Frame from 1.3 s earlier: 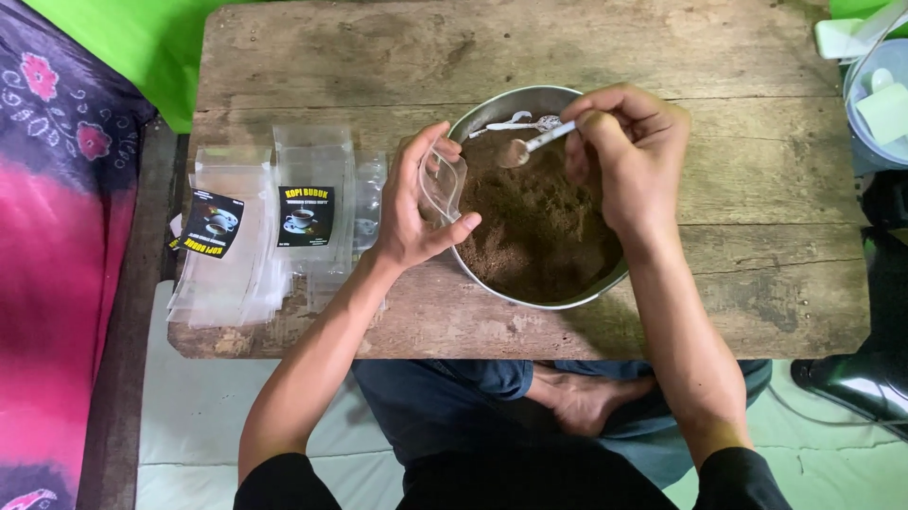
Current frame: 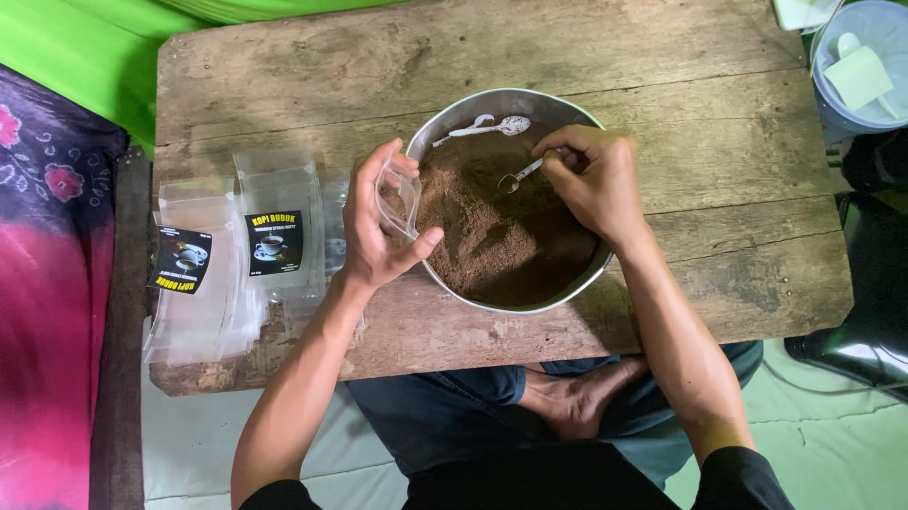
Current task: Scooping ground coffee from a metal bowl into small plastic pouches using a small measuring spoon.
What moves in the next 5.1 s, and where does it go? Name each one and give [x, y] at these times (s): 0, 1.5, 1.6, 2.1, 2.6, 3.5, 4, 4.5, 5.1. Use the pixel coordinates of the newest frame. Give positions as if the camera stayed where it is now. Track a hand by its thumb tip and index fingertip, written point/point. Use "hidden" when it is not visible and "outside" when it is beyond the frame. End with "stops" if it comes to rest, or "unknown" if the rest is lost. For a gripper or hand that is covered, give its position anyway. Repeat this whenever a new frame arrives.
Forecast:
small white measuring spoon: [526, 171] [518, 182] [517, 177] [410, 173] [542, 173] [537, 207] stops
open clear plastic pouch: [399, 198] [396, 205] [397, 206] [394, 205] [393, 203] [401, 324] [500, 369] [517, 367] [514, 341]
left hand: [445, 231]/[396, 139] [443, 235]/[391, 143] [443, 236]/[391, 144] [440, 234]/[388, 148] [442, 232]/[390, 139] [445, 360]/[338, 227] [494, 375]/[478, 336] [501, 355]/[496, 333] [503, 356]/[495, 336]
right hand: [550, 155]/[538, 155] [549, 159]/[535, 159] [551, 152]/[539, 152] [449, 187]/[424, 167] [577, 154]/[559, 153] [440, 384]/[464, 370] [530, 374]/[525, 368] [529, 380]/[522, 342] [530, 362]/[538, 352]

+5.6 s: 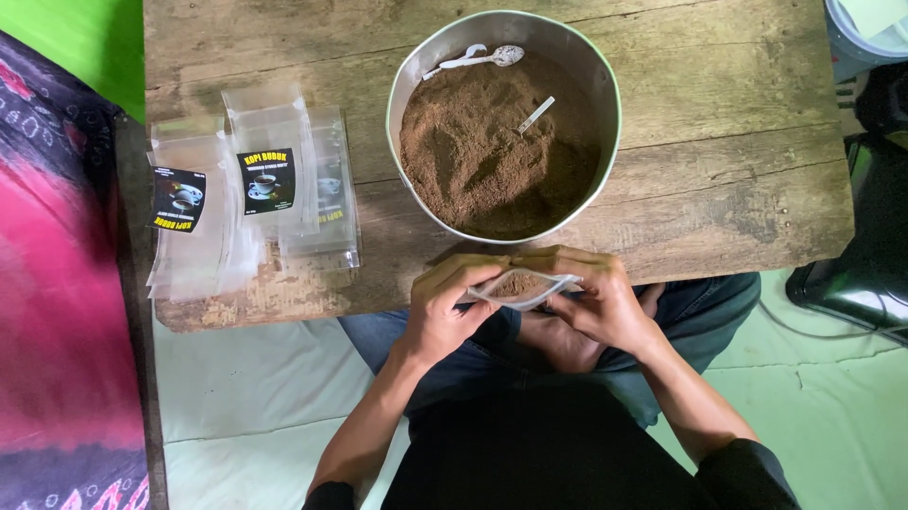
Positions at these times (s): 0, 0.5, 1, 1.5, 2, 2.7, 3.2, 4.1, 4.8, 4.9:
open clear plastic pouch: [521, 288] [522, 306] [521, 309] [521, 292] [523, 293] stops
right hand: [526, 296]/[530, 284] [520, 297]/[516, 275] [524, 306]/[512, 275] [527, 298]/[523, 275] [529, 298]/[527, 277] [527, 308]/[529, 289] [527, 303]/[518, 276] [537, 310]/[517, 267] stops

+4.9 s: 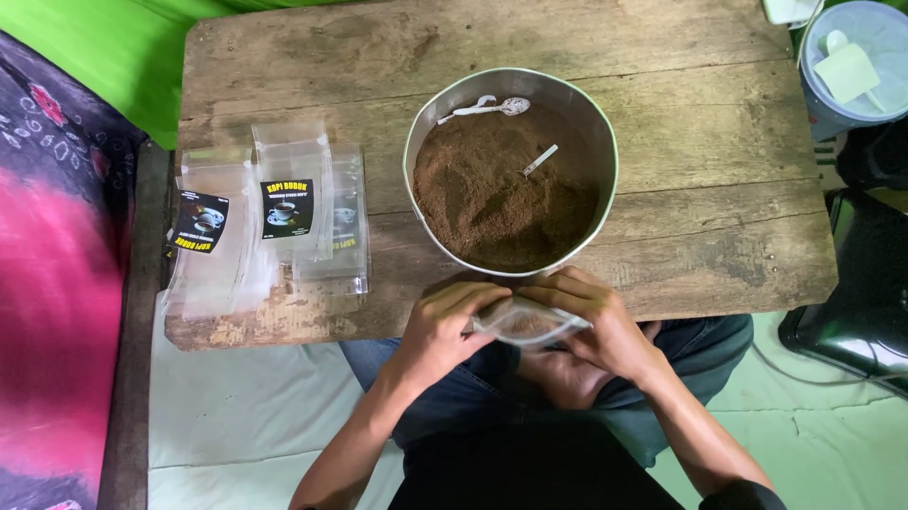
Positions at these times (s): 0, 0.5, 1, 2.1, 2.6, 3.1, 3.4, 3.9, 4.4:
open clear plastic pouch: [528, 323] [523, 310] [526, 314] [528, 327] [525, 295] [526, 305] [531, 314] [530, 314] [531, 325]
right hand: [535, 315]/[526, 294] [539, 314]/[522, 282] [530, 324]/[518, 290] [539, 329]/[519, 291] [525, 317]/[535, 307] [531, 322]/[527, 301] [527, 324]/[528, 307] [527, 323]/[531, 307] [524, 329]/[534, 320]

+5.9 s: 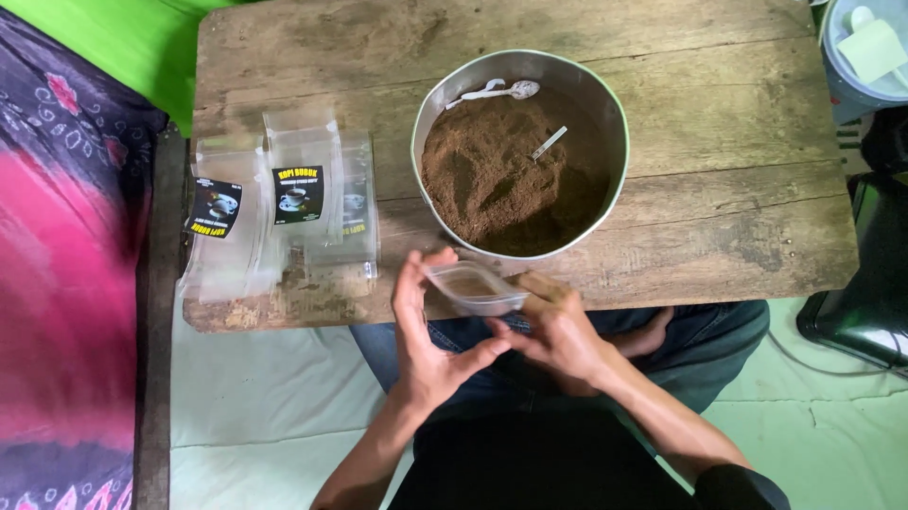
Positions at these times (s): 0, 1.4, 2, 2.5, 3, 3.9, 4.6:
small white measuring spoon: [546, 144] [531, 140] [539, 137] [528, 139] stops
open clear plastic pouch: [474, 288] [380, 112] [387, 123] [392, 126] [399, 134] [401, 129] [405, 129]
left hand: [510, 337]/[414, 253] [412, 151]/[381, 56] [430, 159]/[383, 67] [413, 166]/[390, 73] [434, 172]/[396, 79] [440, 164]/[392, 67] [439, 170]/[400, 68]
right hand: [492, 325]/[500, 315] [534, 146]/[521, 137] [548, 130]/[541, 126] [539, 133]/[528, 125] [537, 130]/[527, 123] [530, 134]/[521, 126] [536, 128]/[528, 123]

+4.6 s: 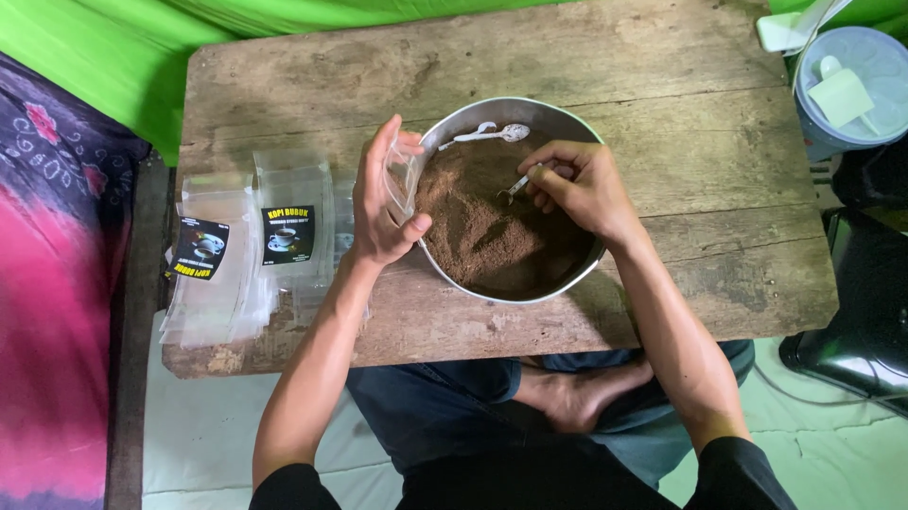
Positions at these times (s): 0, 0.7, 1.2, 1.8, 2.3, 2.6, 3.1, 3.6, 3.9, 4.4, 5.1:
small white measuring spoon: [525, 178] [514, 146] [413, 163] [543, 178] [544, 177] [524, 161] [443, 146] [535, 180] [526, 181] [507, 160] [457, 160]
right hand: [532, 174]/[524, 169] [553, 123]/[542, 123] [428, 196]/[404, 171] [566, 165]/[555, 158] [565, 162]/[556, 159] [562, 139]/[551, 134] [481, 149]/[469, 140] [556, 168]/[549, 163] [545, 166]/[536, 164] [546, 137]/[532, 134] [501, 161]/[487, 153]

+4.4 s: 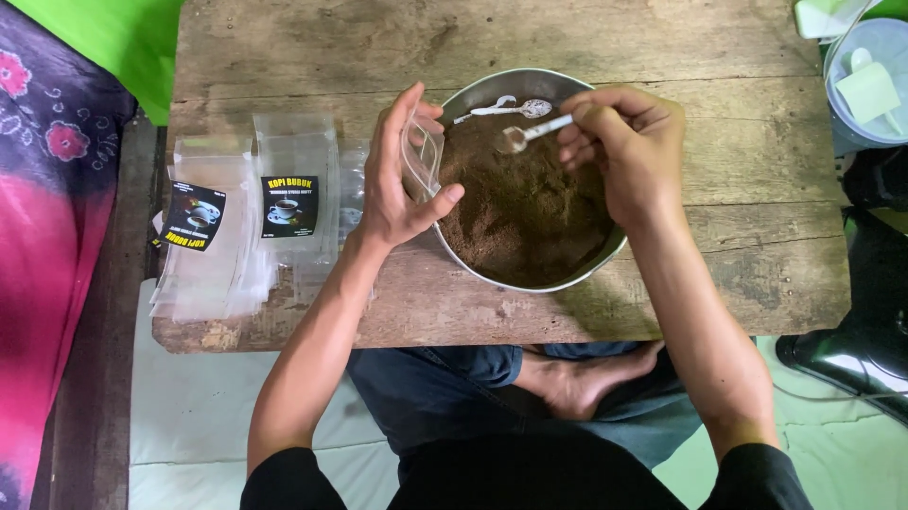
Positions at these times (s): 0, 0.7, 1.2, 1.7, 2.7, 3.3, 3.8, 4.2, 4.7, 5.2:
small white measuring spoon: [536, 132] [489, 128] [570, 183] [574, 178] [482, 116] [554, 127] [544, 160] [553, 149] [449, 133] [585, 167]
right hand: [582, 109]/[567, 105] [538, 132]/[524, 122] [593, 169]/[584, 161] [601, 162]/[593, 156] [534, 95]/[518, 88] [586, 125]/[577, 113] [568, 148]/[557, 144] [596, 127]/[586, 127] [466, 177]/[448, 134] [615, 152]/[605, 145]

